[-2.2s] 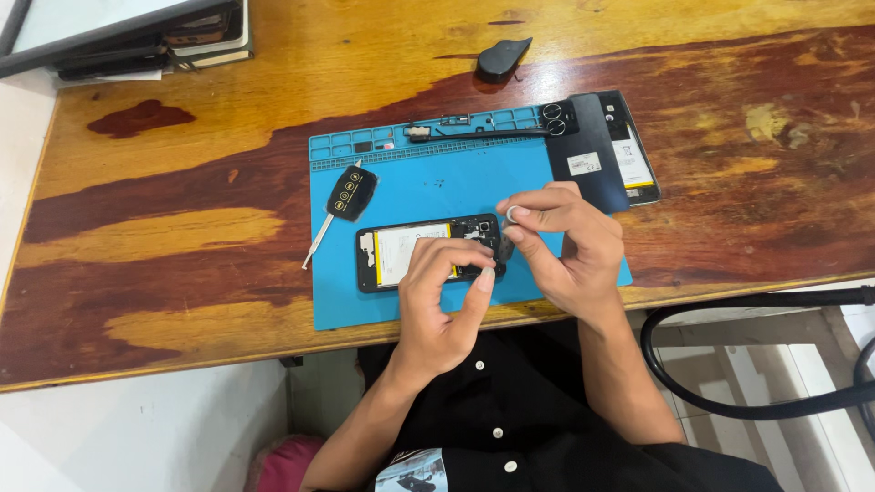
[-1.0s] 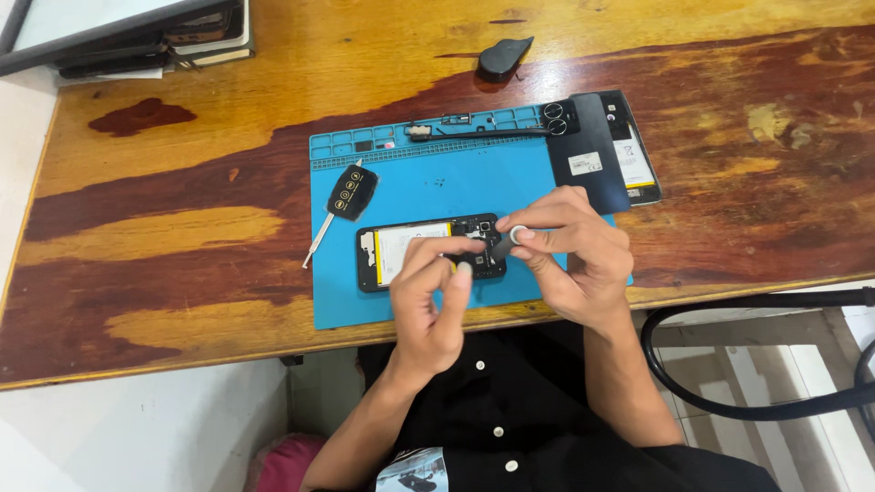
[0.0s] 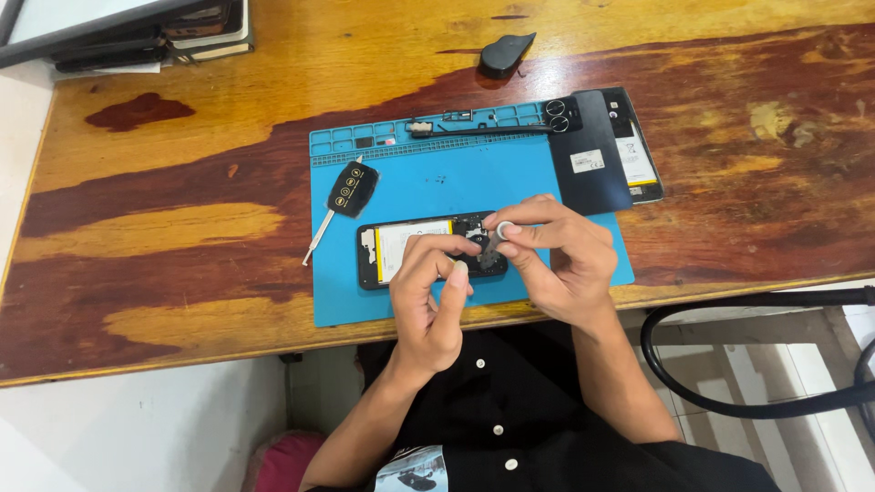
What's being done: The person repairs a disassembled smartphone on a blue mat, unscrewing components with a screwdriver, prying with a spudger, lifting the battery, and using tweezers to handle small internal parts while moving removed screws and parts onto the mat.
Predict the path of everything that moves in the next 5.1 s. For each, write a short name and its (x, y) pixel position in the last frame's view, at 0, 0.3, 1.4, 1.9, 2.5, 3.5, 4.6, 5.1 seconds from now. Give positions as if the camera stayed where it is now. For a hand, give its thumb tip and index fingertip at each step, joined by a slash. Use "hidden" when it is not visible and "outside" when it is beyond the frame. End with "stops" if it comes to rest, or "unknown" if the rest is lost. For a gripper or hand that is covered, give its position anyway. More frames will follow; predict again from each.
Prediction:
gray precision screwdriver: (494, 247) (491, 249) (490, 249) (486, 255) (488, 252) (549, 228) stops
left hand: (463, 269)/(460, 293) (469, 268)/(469, 269) (447, 254)/(474, 259) (457, 267)/(460, 253) (451, 266)/(447, 295) (471, 280)/(463, 273) (435, 180)/(440, 171) (431, 176)/(431, 180)
right hand: (496, 243)/(510, 238) (494, 244)/(508, 237) (490, 242)/(505, 240) (481, 257)/(496, 249) (488, 252)/(502, 246) (551, 207)/(560, 200) (558, 200)/(563, 195) (557, 202)/(568, 199)

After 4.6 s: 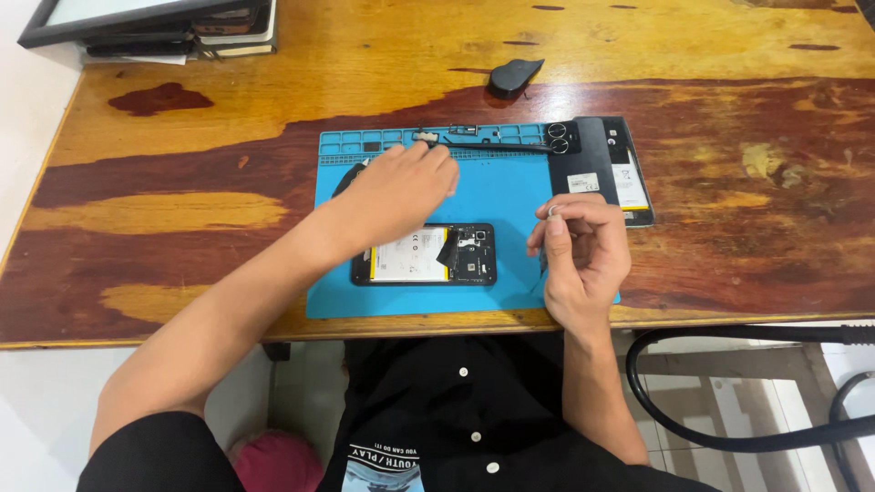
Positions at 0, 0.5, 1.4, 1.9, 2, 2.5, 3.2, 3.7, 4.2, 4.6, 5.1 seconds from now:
gray precision screwdriver: (545, 246) (545, 243) (530, 244) (520, 236) (521, 233) (514, 253) (511, 254) (512, 247) (562, 247) stops
left hand: (438, 190)/(443, 182) (435, 187)/(434, 190) (481, 295)/(465, 242) (481, 285)/(464, 236) (475, 267)/(467, 230) (476, 277)/(477, 281) (467, 281)/(465, 302) (472, 281)/(467, 300) (512, 302)/(490, 267) (503, 289)/(486, 270) (501, 287)/(489, 263)
right hand: (553, 219)/(559, 215) (552, 221)/(564, 219) (519, 254)/(562, 227) (499, 242)/(533, 214) (506, 244)/(536, 211) (516, 250)/(530, 244) (512, 247)/(525, 239) (518, 236)/(529, 228) (541, 224)/(529, 222) (535, 225)/(526, 220) (530, 227)/(524, 223)

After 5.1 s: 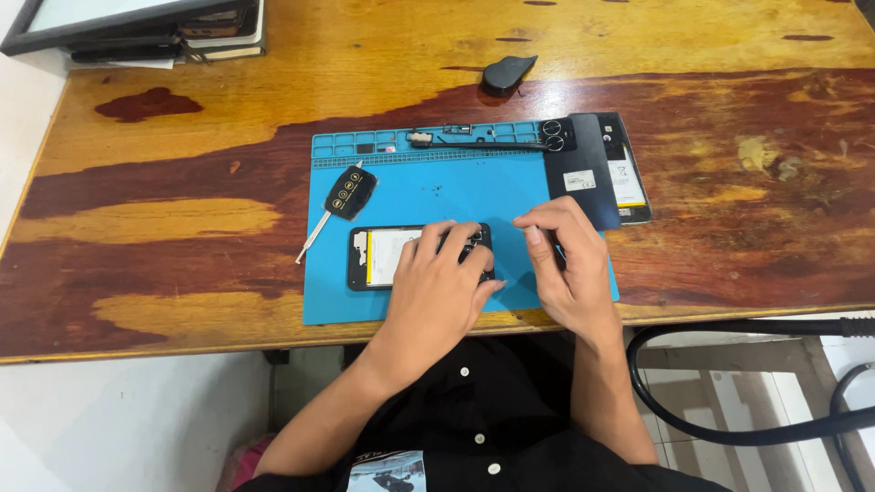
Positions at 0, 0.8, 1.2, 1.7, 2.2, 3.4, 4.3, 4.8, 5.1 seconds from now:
gray precision screwdriver: (554, 249) (553, 248) (554, 247) (555, 247) (554, 247) (551, 236) (549, 234) (532, 232) (527, 230)
left hand: (499, 286)/(486, 262) (478, 268)/(475, 251) (465, 271)/(471, 253) (476, 275)/(479, 264) (476, 275)/(474, 263) (428, 184)/(428, 176) (456, 284)/(451, 251) (465, 284)/(449, 266) (470, 281)/(451, 261)
right hand: (527, 225)/(520, 221) (528, 227)/(519, 221) (527, 226)/(520, 222) (526, 227)/(519, 222) (524, 226)/(518, 223) (557, 220)/(550, 220) (546, 229)/(585, 207) (533, 234)/(559, 213) (514, 228)/(543, 209)

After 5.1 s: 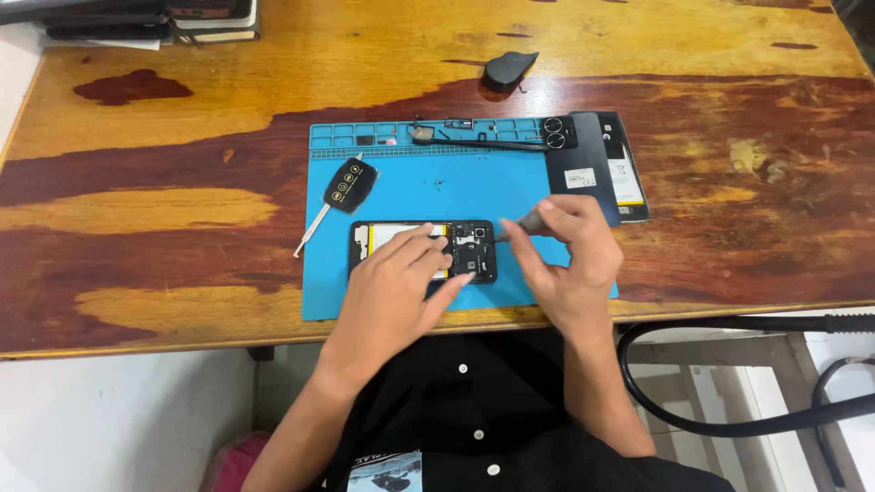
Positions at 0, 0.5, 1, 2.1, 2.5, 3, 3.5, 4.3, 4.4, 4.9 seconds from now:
gray precision screwdriver: (525, 227) (502, 231) (504, 228) (536, 233) (538, 233) (535, 234) (536, 232) (535, 234) (534, 233) (531, 228)
left hand: (467, 277)/(448, 257) (499, 261)/(503, 223) (464, 260)/(464, 280) (505, 271)/(481, 239) (470, 244)/(469, 225) (471, 241)/(468, 231) (484, 238)/(481, 218) (421, 202)/(429, 172) (419, 196)/(428, 171) (401, 192)/(412, 171)
right hand: (511, 224)/(542, 206) (512, 225)/(518, 217) (508, 212)/(518, 210) (555, 214)/(565, 209) (558, 214)/(566, 207) (555, 213)/(562, 208) (557, 208)/(565, 202) (556, 213)/(564, 205) (554, 212)/(564, 205) (540, 213)/(556, 193)

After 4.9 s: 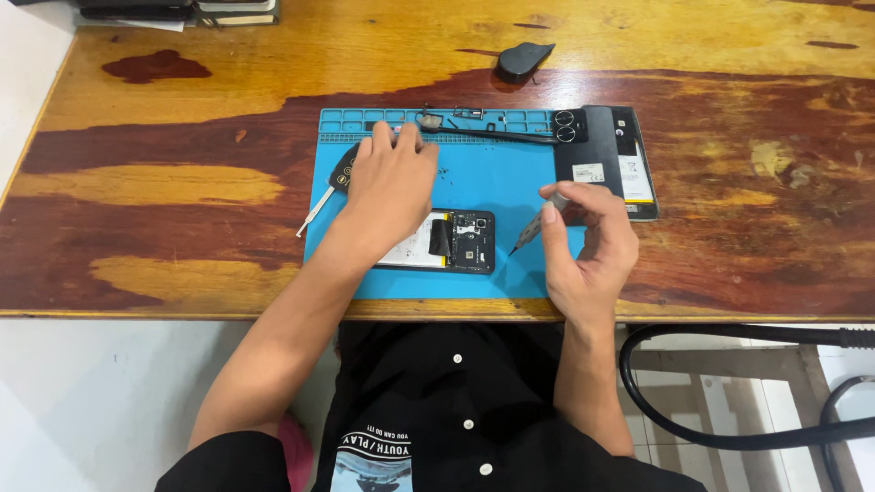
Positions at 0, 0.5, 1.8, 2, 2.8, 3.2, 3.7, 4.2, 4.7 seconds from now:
gray precision screwdriver: (537, 223) (544, 211) (493, 247) (490, 246) (456, 255) (472, 243) (461, 249) (465, 247) (492, 235)
left hand: (412, 181)/(424, 162) (444, 177)/(441, 156) (430, 258)/(436, 262) (431, 257)/(437, 260) (436, 258)/(439, 257) (434, 259)/(440, 261) (434, 265)/(425, 271) (445, 272)/(444, 242) (451, 278)/(453, 261)
right hand: (547, 209)/(565, 188) (554, 207)/(577, 185) (496, 249)/(509, 226) (496, 248)/(512, 226) (451, 259)/(448, 238) (489, 243)/(486, 226) (464, 255)/(461, 238) (469, 246)/(469, 227) (508, 231)/(514, 208)

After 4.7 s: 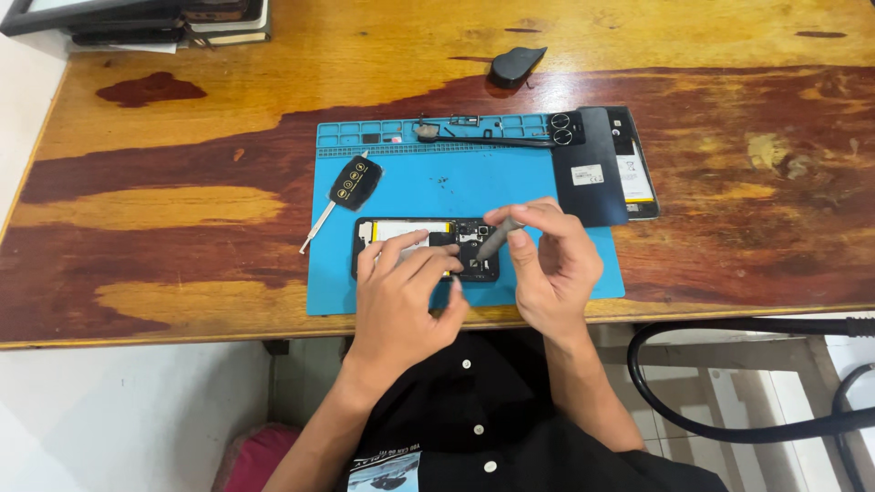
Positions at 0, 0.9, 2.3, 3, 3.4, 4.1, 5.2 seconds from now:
gray precision screwdriver: (495, 241) (547, 234) (541, 236) (599, 206) (613, 194) (566, 204) (540, 198)
left hand: (456, 284)/(456, 268) (439, 269)/(445, 249) (413, 245)/(403, 212) (461, 295)/(460, 261) (462, 294)/(461, 259) (470, 294)/(467, 258) (459, 284)/(450, 270)
right hand: (510, 236)/(515, 212) (564, 223)/(574, 202) (529, 236)/(573, 214) (601, 203)/(643, 193) (610, 187)/(652, 174) (560, 210)/(574, 207) (531, 196)/(538, 164)

